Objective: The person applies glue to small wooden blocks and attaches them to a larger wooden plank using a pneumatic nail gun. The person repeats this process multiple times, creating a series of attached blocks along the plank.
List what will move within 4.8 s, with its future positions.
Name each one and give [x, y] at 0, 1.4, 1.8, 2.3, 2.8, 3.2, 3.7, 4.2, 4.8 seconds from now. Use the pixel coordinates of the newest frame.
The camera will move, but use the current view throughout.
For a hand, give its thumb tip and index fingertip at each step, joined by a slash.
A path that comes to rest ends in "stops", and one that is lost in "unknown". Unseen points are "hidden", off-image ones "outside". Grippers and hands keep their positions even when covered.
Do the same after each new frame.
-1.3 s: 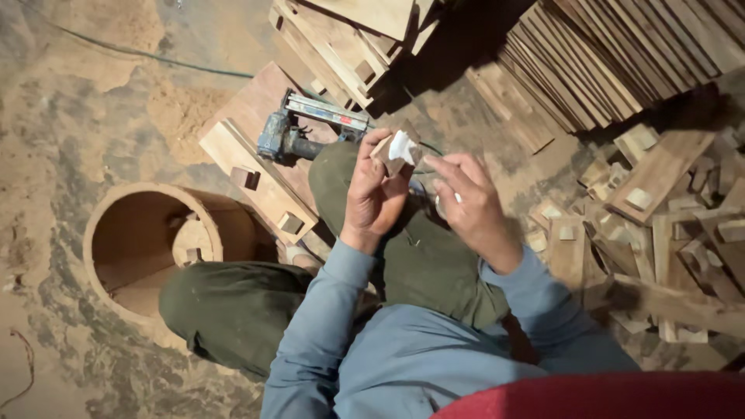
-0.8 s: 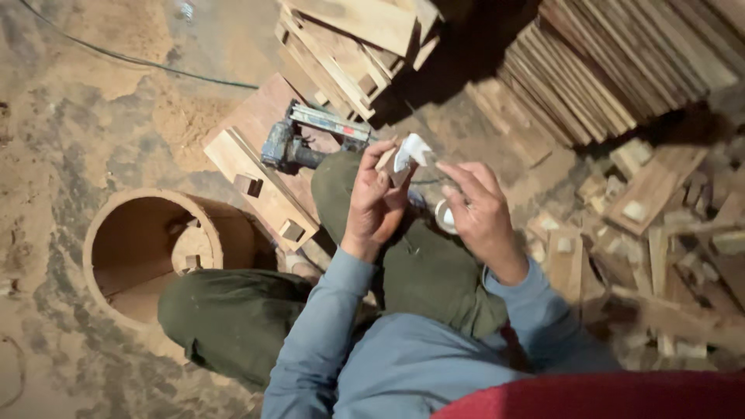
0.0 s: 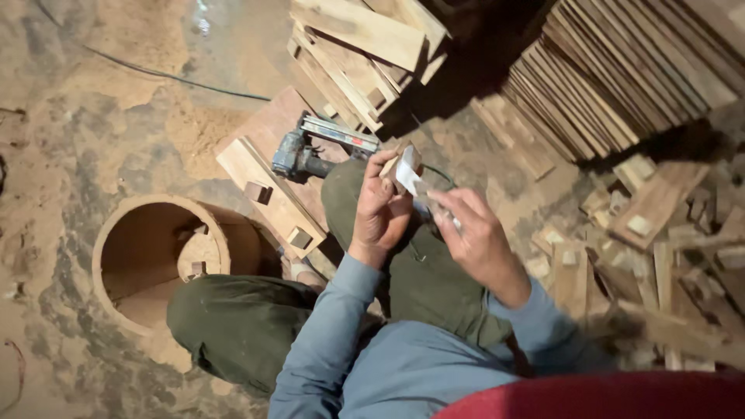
metal glue spreader: [424, 192] [450, 136] [376, 108] [394, 107] [387, 107] [377, 119] [367, 120] [368, 122] [296, 248]
small glued wooden block: [398, 173] [287, 127] [277, 117] [288, 122] stops
small glued wooden block: [409, 162] [289, 117] [273, 110] [281, 112] stops
small glued wooden block: [264, 196] [264, 196] [264, 196] [264, 196] [264, 196] [248, 182] [253, 180] [258, 185] [264, 255]
small glued wooden block: [254, 191] [254, 191] hidden hidden hidden [236, 180] [241, 180] [243, 202] [248, 255]
left hand: [387, 189]/[393, 157] [298, 135]/[279, 109] [290, 120]/[254, 84] [294, 136]/[274, 96] [274, 195]/[246, 172] [256, 182]/[241, 177] [273, 183]/[247, 171] [286, 185]/[254, 164] [245, 268]/[271, 199]
right hand: [443, 220]/[437, 199] [460, 172]/[452, 153] [393, 135]/[377, 119] [409, 134]/[396, 120] [407, 136]/[396, 122] [398, 144]/[384, 123] [386, 143]/[375, 124] [387, 144]/[377, 126] [321, 265]/[303, 250]

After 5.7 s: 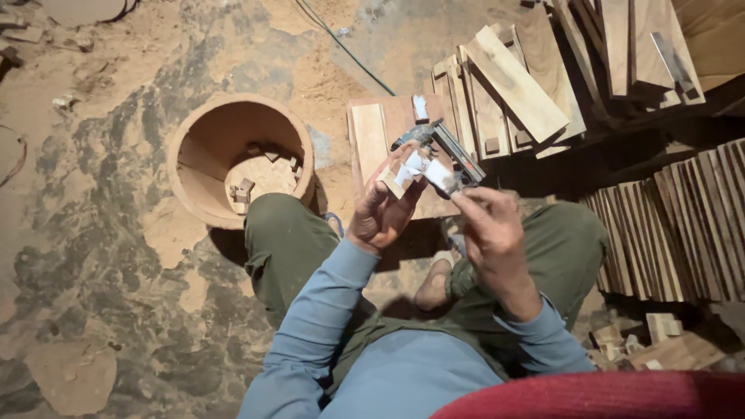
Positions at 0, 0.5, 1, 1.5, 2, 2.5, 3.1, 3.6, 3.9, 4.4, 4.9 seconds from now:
metal glue spreader: [451, 186] [439, 185] [422, 199] [422, 194] [430, 175] [590, 136] [525, 302] hidden hidden hidden hidden
small glued wooden block: [398, 180] [394, 186] [395, 182] [395, 178] [397, 175] [394, 138] [400, 118] [402, 126] stops
small glued wooden block: [413, 164] [409, 170] [407, 164] [405, 161] [413, 159] [403, 122] [403, 106] stops
small wooden spacer block: [382, 210] [382, 210] [382, 210] [382, 210] [382, 210] [382, 210] [382, 210] [382, 210] [382, 210] [382, 223] [387, 235]
left hand: [378, 186]/[412, 143] [372, 193]/[409, 146] [380, 191]/[405, 143] [378, 185]/[399, 143] [378, 183]/[402, 145] [396, 146]/[391, 110] [405, 128]/[398, 94] [380, 121]/[372, 109] [347, 193]/[340, 196] [380, 231]/[378, 220] [386, 249]/[362, 234]
right hand: [465, 216]/[455, 191] [461, 218]/[454, 191] [433, 229]/[425, 207] [439, 226]/[433, 203] [449, 206]/[438, 181] [575, 173]/[585, 160] [530, 307]/[531, 300] [519, 292]/[520, 291] [590, 194]/[598, 199] [388, 220]/[384, 207] [393, 242]/[385, 224]

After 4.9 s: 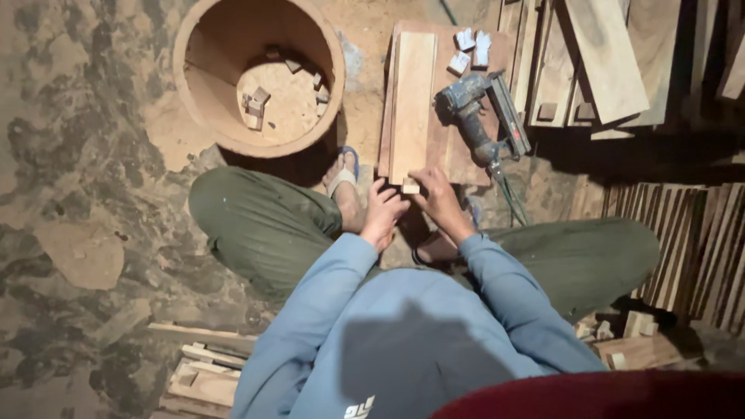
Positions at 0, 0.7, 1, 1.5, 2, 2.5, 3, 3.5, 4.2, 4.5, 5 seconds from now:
pneumatic nail gun: [480, 115] [480, 115] [480, 115] [480, 115] [480, 115] [480, 115] [480, 115] [480, 115] [480, 115] [479, 109] [457, 158]
small glued wooden block: [459, 63] [459, 63] [448, 46] [427, 110] [407, 172] [404, 178] [401, 177] [401, 178] [402, 173] stops
left hand: [406, 202]/[383, 177] [409, 192]/[390, 168] [411, 192]/[394, 171] [410, 191]/[392, 167] [405, 190]/[389, 169] [405, 190]/[390, 168] [404, 191]/[388, 170] [400, 183]/[388, 171] [401, 176]/[387, 171] stops
right hand: [415, 197]/[412, 177] [472, 76]/[474, 63] [447, 55]/[444, 52] [450, 53]/[448, 33] [417, 178]/[400, 165] [411, 179]/[399, 172] [407, 181]/[397, 163] [407, 179]/[398, 166] [412, 163]/[409, 148] [454, 128]/[487, 91] [458, 177]/[465, 139]

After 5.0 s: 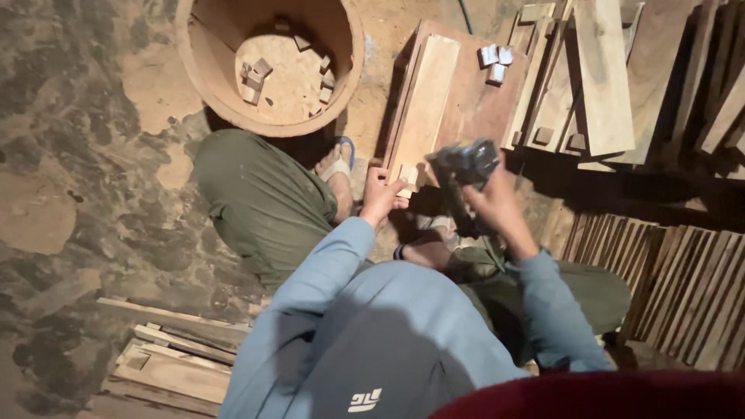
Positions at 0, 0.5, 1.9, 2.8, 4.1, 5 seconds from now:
pneumatic nail gun: [466, 169] [443, 184] [468, 143] [476, 156] stops
light wooden plank: [424, 112] [424, 112] [424, 112] [438, 70] [423, 112] [423, 112]
small glued wooden block: [496, 73] [496, 73] [496, 73] hidden [491, 87] [402, 175]
small glued wooden block: [407, 175] [407, 173] [407, 168] outside [441, 58] [441, 58]
small wooden spacer block: [404, 193] [401, 191] [404, 187] [334, 128] [398, 195] [397, 193]
left hand: [408, 176]/[391, 171] [408, 173]/[391, 168] [407, 169]/[397, 165] [349, 141]/[327, 110] [401, 193]/[391, 179] [403, 190]/[388, 164]
right hand: [466, 187]/[478, 152] [445, 202]/[448, 173] [468, 158]/[490, 121] [452, 57]/[463, 26] [483, 84]/[501, 76] [399, 168]/[415, 163]

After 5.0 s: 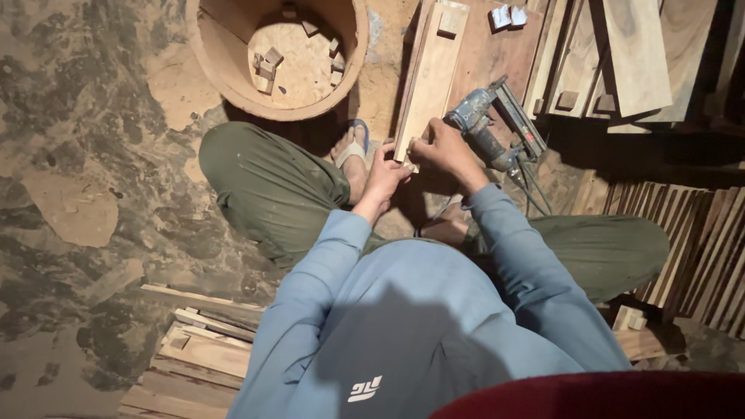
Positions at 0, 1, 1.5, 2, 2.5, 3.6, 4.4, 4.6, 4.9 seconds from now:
pneumatic nail gun: [494, 128] [494, 128] [488, 126] [448, 148] [447, 156] [494, 108] [490, 118] stops
light wooden plank: [432, 81] [432, 81] [432, 81] [432, 81] [432, 81] [432, 81] [439, 89] [519, 129] outside
small glued wooden block: [416, 149] [416, 151] [415, 149] [411, 152] [412, 153] [417, 147] [446, 138] [489, 222] hidden
small glued wooden block: [449, 22] [449, 22] [449, 22] [449, 22] [449, 22] [449, 22] [435, 18] [576, 22] hidden
small wooden spacer block: [411, 168] [411, 167] [411, 165] [406, 165] [406, 164] [412, 168] [399, 150] [377, 146] [389, 149]
left hand: [416, 164]/[400, 139] [406, 174]/[417, 137] [408, 171]/[416, 137] [407, 170]/[417, 137] [408, 169]/[416, 138] [409, 174]/[417, 158] [388, 145]/[390, 146] [384, 140]/[374, 136] [396, 158]/[391, 137]
right hand: [411, 141]/[428, 136] [446, 134]/[463, 120] [474, 137]/[492, 96] [452, 168]/[457, 127] [452, 173]/[457, 134] [472, 134]/[483, 107] [458, 140]/[442, 140] [501, 230]/[492, 211] [676, 406]/[669, 387]

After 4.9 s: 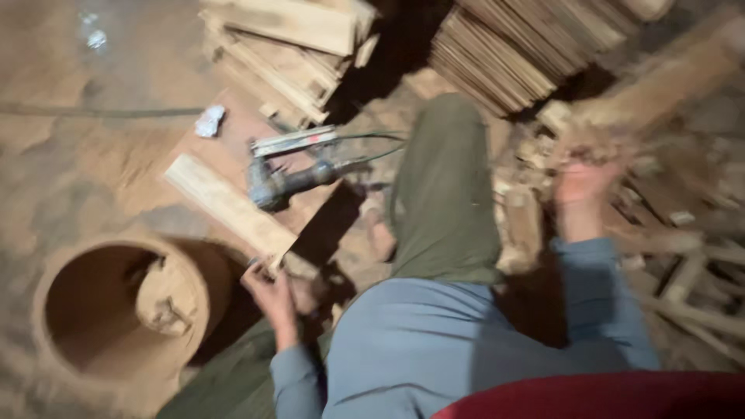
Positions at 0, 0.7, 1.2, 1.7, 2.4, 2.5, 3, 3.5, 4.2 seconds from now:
pneumatic nail gun: [289, 170] [289, 170] [289, 170] [289, 170] [289, 170] [289, 170] [289, 170] [290, 162] [298, 196]
small glued wooden block: [215, 114] [215, 114] [207, 113] [276, 241] [282, 240] [281, 241] [283, 240] stops
small wooden spacer block: [270, 265] [287, 254] [283, 254] [283, 259] [286, 256] stops
left hand: [281, 263]/[261, 259] [291, 256]/[277, 249] [286, 258]/[272, 249] [290, 259]/[255, 244] [291, 259]/[259, 244] [290, 260]/[260, 244] [291, 260]/[258, 243] [294, 260]/[263, 242] [294, 255]/[261, 240]
right hand: [637, 139]/[616, 134] [312, 111]/[316, 107] [199, 114]/[173, 102] [265, 246]/[257, 223] [272, 244]/[276, 240] [271, 242]/[269, 239] [271, 239]/[273, 235] [271, 195]/[268, 185] [296, 223]/[269, 200]

